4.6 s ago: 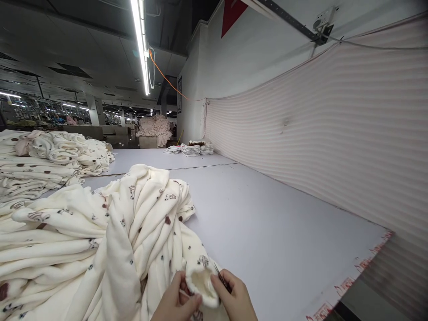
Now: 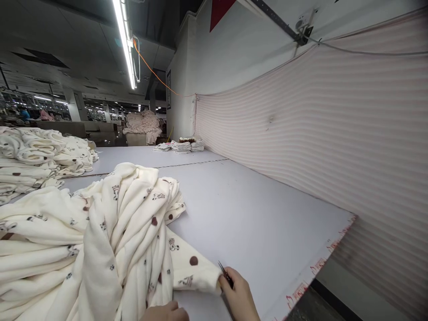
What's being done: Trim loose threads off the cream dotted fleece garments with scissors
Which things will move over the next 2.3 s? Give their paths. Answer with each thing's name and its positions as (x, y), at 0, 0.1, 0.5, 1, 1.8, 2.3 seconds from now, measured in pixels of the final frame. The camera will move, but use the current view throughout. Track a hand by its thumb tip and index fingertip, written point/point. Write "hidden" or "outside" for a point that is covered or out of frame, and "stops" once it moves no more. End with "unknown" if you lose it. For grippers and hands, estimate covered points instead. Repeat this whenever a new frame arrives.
cream dotted fleece garment: (187, 267) (187, 267) (182, 273) stops
small black thread scissors: (226, 276) (222, 279) (215, 289) (216, 293) (251, 282) (209, 289)
right hand: (220, 277)/(218, 285) (214, 276)/(219, 290) (201, 282)/(207, 300) (212, 289)/(211, 283) (238, 277)/(240, 281) (202, 286)/(199, 289)

